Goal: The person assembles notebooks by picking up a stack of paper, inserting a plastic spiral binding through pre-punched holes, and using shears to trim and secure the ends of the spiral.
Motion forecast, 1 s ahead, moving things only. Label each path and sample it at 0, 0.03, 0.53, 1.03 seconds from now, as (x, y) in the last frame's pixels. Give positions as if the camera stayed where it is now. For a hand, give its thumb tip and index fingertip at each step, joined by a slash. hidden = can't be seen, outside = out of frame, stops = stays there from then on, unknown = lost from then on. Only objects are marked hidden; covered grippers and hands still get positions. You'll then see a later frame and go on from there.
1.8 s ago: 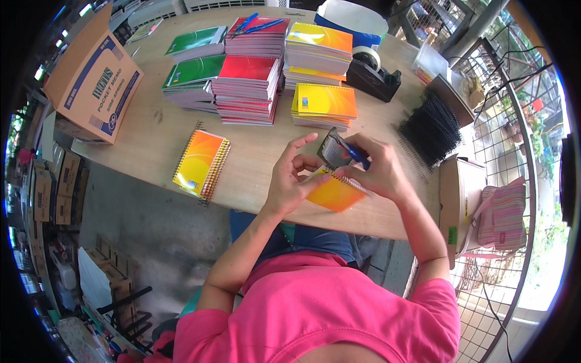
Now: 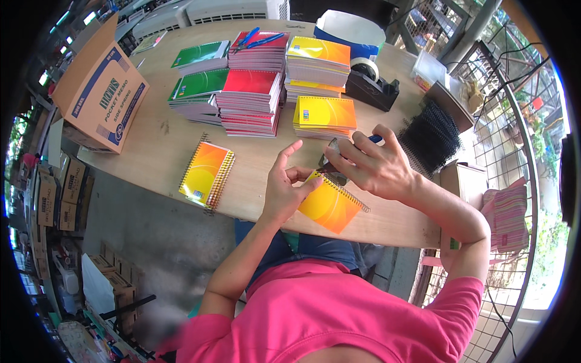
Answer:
yellow-orange spiral notebook: (330, 203) (330, 203) (329, 201) (208, 183)
blue-handled cutting pliers: (347, 156) (346, 156) (339, 171) (400, 183)
left hand: (322, 180)/(300, 143) (322, 180)/(300, 143) (320, 178)/(300, 147) (224, 148)/(227, 149)
right hand: (348, 164)/(329, 149) (348, 164)/(329, 150) (346, 178)/(337, 155) (396, 196)/(402, 169)

